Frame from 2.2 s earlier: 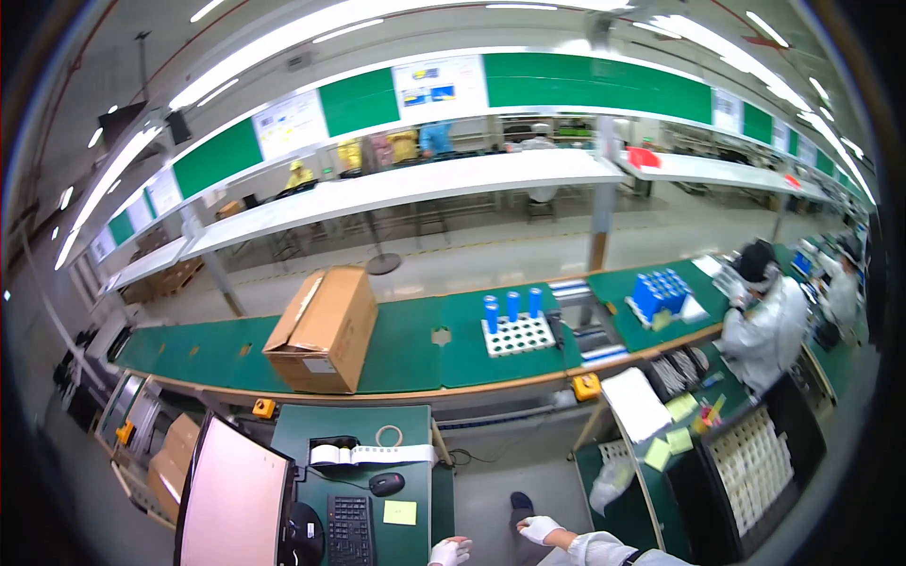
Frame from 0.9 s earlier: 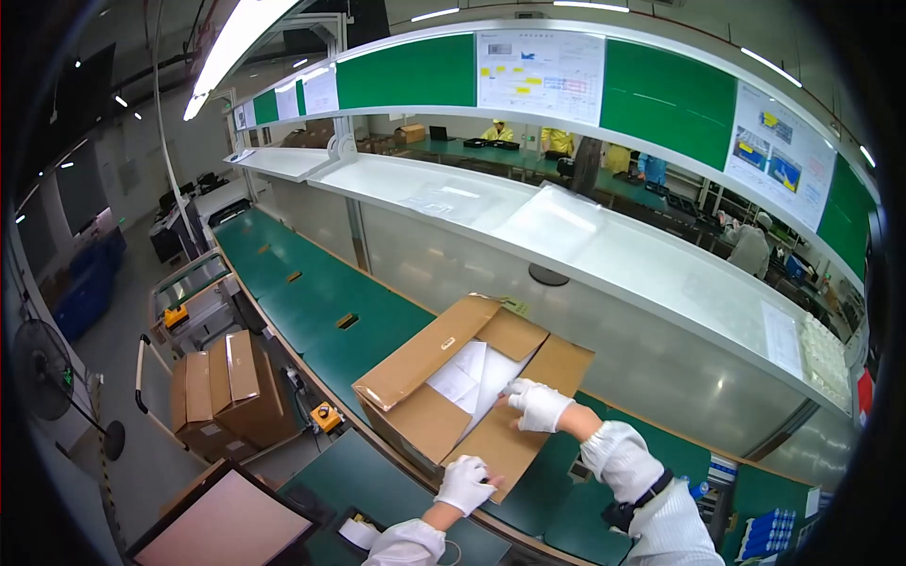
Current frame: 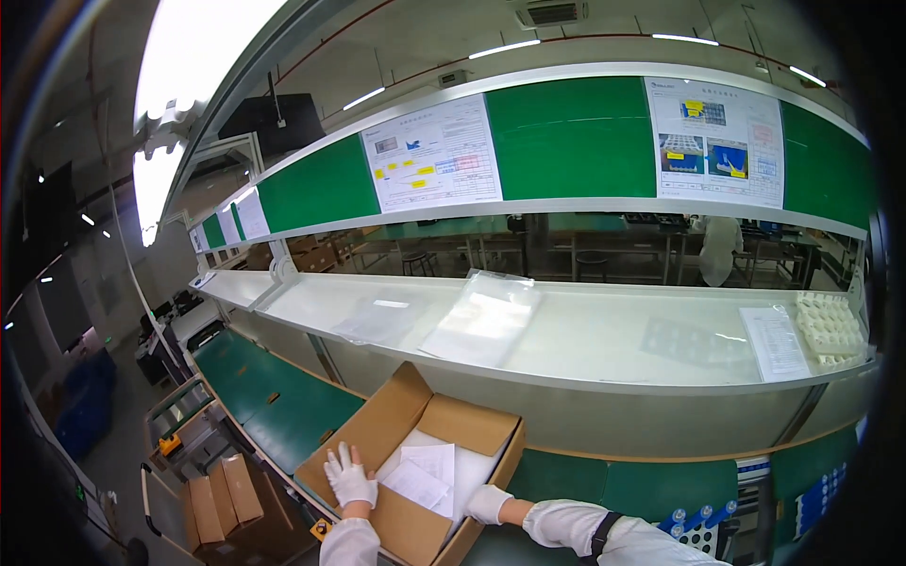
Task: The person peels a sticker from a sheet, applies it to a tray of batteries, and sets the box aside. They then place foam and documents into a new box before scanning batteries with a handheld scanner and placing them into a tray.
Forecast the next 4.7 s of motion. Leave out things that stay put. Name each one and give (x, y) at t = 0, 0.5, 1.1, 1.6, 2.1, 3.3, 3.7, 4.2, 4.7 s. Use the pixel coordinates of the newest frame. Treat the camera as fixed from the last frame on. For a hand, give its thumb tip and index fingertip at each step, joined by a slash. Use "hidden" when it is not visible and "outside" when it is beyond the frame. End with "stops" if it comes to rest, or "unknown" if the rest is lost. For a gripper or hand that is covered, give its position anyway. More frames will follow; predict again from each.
brown cardboard box: (422, 474) (437, 473) (468, 487) (484, 500) (486, 507) (477, 506) (477, 508) (498, 492) (498, 492)
document in clear plastic sleeve: (416, 485) (416, 485) (416, 485) (416, 485) (416, 485) (416, 485) (416, 485) (461, 528) (423, 511)
printed paper sheet: (432, 466) (432, 466) (432, 466) (432, 466) (432, 466) (432, 466) (432, 466) (486, 497) (501, 491)
left hand: (374, 476)/(354, 452) (374, 477)/(361, 485) (400, 494)/(387, 502) (441, 507)/(436, 505) (506, 535)/(498, 528) outside outside (448, 542)/(424, 519) (396, 524)/(397, 520)
right hand: (479, 516)/(478, 514) (479, 521)/(476, 515) (519, 540)/(518, 533) (563, 535)/(543, 524) (537, 500)/(539, 494) (548, 426)/(554, 416) (536, 434)/(543, 417) (510, 482)/(521, 458) (534, 486)/(532, 483)

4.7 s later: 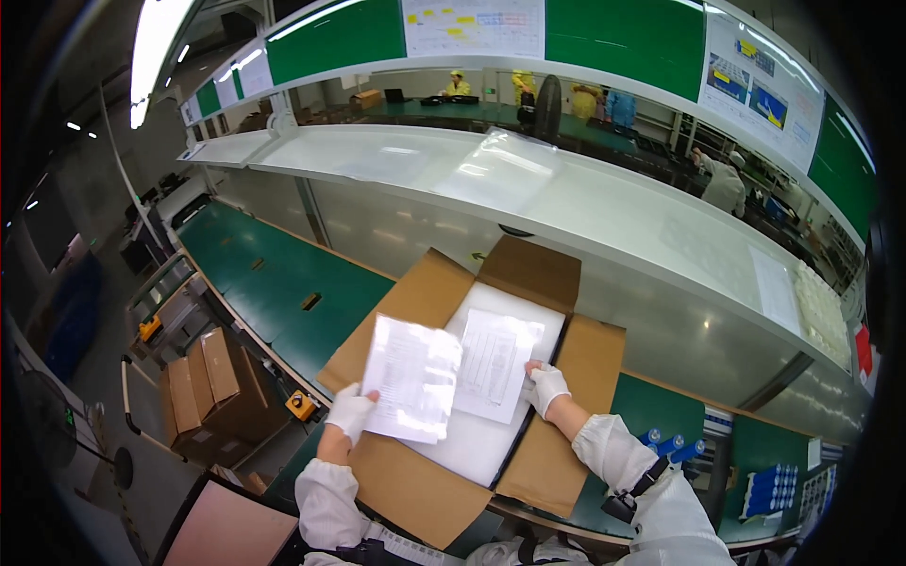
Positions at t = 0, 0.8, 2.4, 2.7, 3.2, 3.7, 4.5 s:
document in clear plastic sleeve: (411, 378) (595, 459) outside outside outside (723, 543) (793, 284)
left hand: (380, 393)/(381, 389) (525, 442)/(529, 408) (653, 559)/(651, 559) (645, 491)/(638, 490) (497, 432)/(496, 424) (476, 420)/(473, 417) (520, 443)/(504, 432)
right hand: (523, 369)/(521, 365) (643, 406)/(607, 413) outside outside outside outside (783, 303)/(781, 293)

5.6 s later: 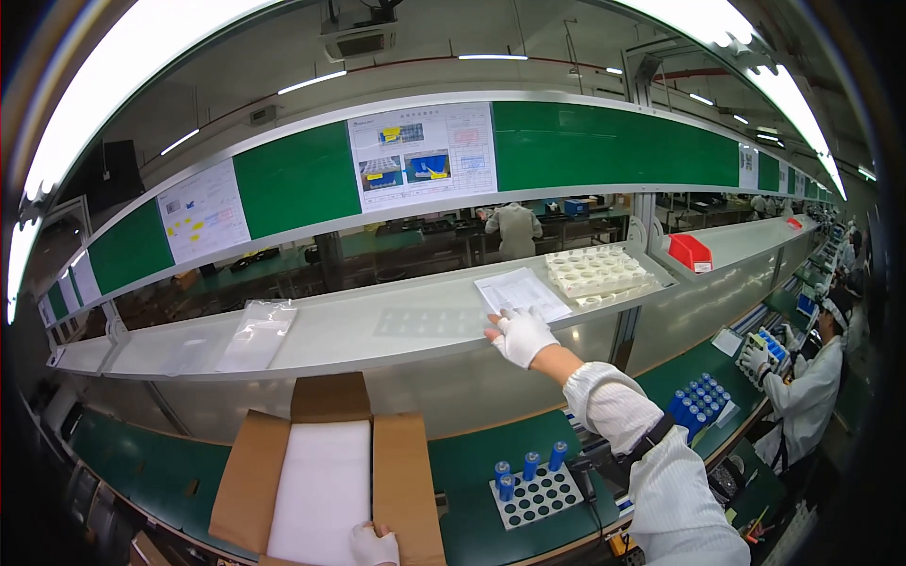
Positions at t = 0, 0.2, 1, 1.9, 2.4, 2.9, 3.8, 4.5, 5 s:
white foam sheet: (323, 488) (323, 488) (322, 494) (297, 492) (334, 522) (335, 411) (376, 313) stops
left hand: (388, 530)/(371, 526) (379, 532)/(367, 529) (301, 529)/(294, 545) (264, 526)/(269, 533) outside (232, 551)/(250, 532) (337, 519)/(330, 514) (359, 511)/(353, 506) (371, 515)/(359, 508)
right hand: (492, 342)/(495, 328) (499, 417)/(490, 402) (501, 542)/(498, 545) (477, 528)/(474, 533) (466, 476)/(448, 472) (495, 397)/(485, 379) (539, 394)/(532, 388) (587, 487)/(600, 470) (581, 482)/(587, 473)

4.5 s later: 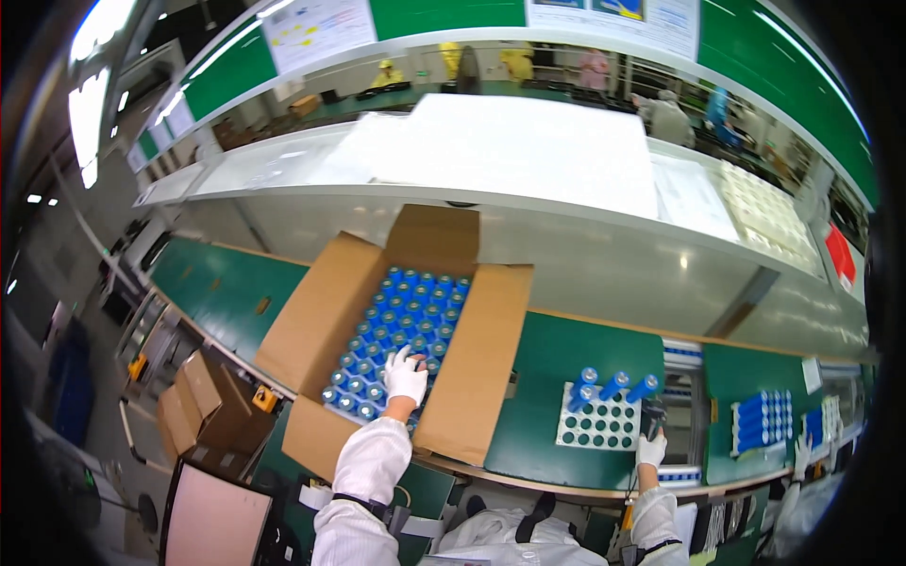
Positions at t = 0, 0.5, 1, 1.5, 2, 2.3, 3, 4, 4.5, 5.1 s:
blue cylindrical battery: hidden (413, 362) (404, 360) (516, 428) (617, 407) (610, 402) (604, 400) (612, 400) stops
blue cylindrical battery: hidden hidden hidden hidden hidden (400, 367) (406, 369) (552, 419) (641, 415) (633, 403)
left hand: (422, 369)/(418, 361) (432, 377)/(424, 365) (415, 365)/(400, 345) (460, 404)/(482, 408) (413, 396)/(407, 379) (414, 391)/(408, 381) (410, 388)/(405, 369) (504, 408)/(524, 411) (396, 401)/(393, 383) (395, 400)/(393, 396)
right hand: (642, 438)/(661, 427) (640, 429)/(649, 421) (620, 437)/(626, 424) (528, 450)/(534, 406) (609, 408)/(625, 400) (599, 403)/(614, 399) (595, 404)/(610, 406) (559, 436)/(571, 398) (633, 420)/(649, 410) (627, 408)/(642, 398)

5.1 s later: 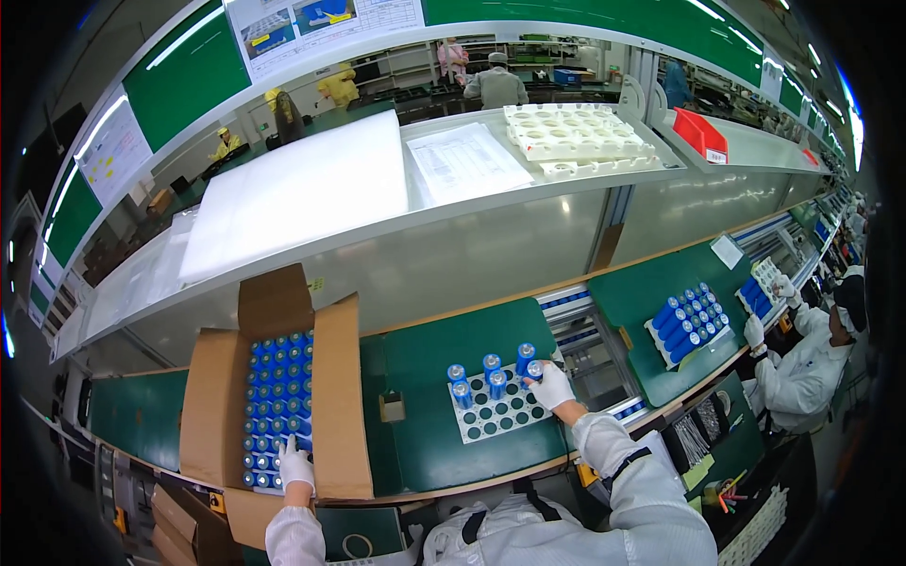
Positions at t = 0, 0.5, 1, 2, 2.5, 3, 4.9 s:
blue cylindrical battery: (294, 449) (296, 449) (281, 452) (482, 408) (477, 406) (470, 409) (466, 411)
blue cylindrical battery: hidden hidden hidden hidden (299, 463) (300, 450) (494, 417)
left hand: (310, 459)/(308, 456) (313, 466)/(298, 450) (255, 469)/(263, 459) (317, 480)/(311, 463) (318, 487)/(317, 474) (312, 479)/(315, 467) (305, 473)/(290, 454)
right hand: (526, 380)/(538, 363) (522, 379)/(537, 367) (513, 381)/(527, 350) (473, 415)/(487, 399) (468, 419)/(480, 400) (467, 418)/(480, 407) (494, 425)/(502, 404)

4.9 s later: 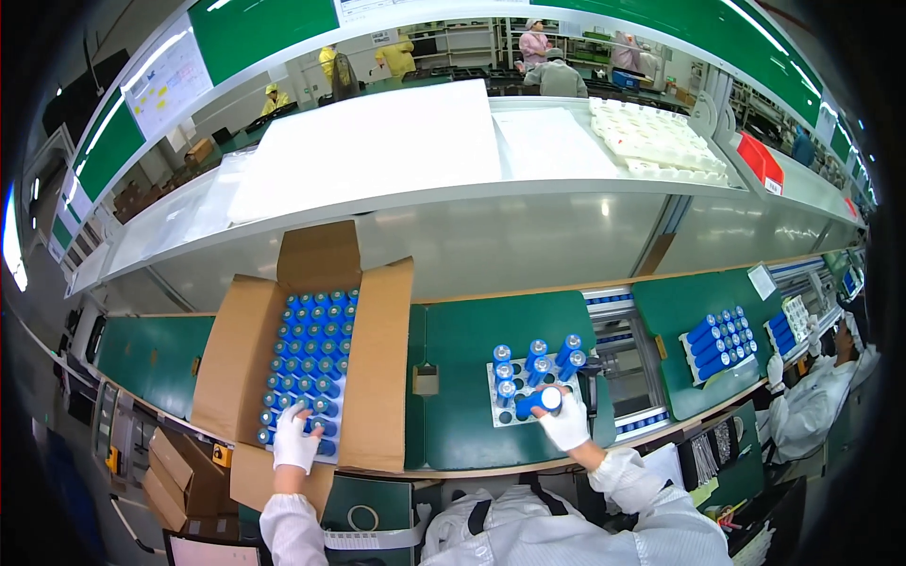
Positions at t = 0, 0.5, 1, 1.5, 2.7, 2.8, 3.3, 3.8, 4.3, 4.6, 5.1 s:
blue cylindrical battery: (538, 402) (555, 384) (544, 384) (537, 385) (549, 385) stops
blue cylindrical battery: hidden (325, 393) (326, 382) (307, 383) (494, 403) (514, 411) (581, 381) (580, 379) (577, 382) (576, 379) hidden
left hand: (330, 434)/(318, 412) (342, 406)/(320, 386) (338, 390)/(322, 385) (304, 380)/(286, 374) (471, 425)/(467, 400) (482, 442)/(474, 411) (329, 417)/(315, 394) (331, 413)/(314, 402) (332, 413)/(315, 401) (325, 404)/(312, 390) (286, 407)/(303, 393)
right hand: (534, 410)/(545, 390) (547, 395)/(559, 376) (536, 394)/(552, 381) (535, 388)/(553, 372) (508, 399)/(500, 389) (523, 403)/(519, 398) (571, 390)/(585, 376) (569, 389)/(584, 373) (569, 390)/(583, 374) (569, 388)/(582, 375) (551, 389)/(572, 355)

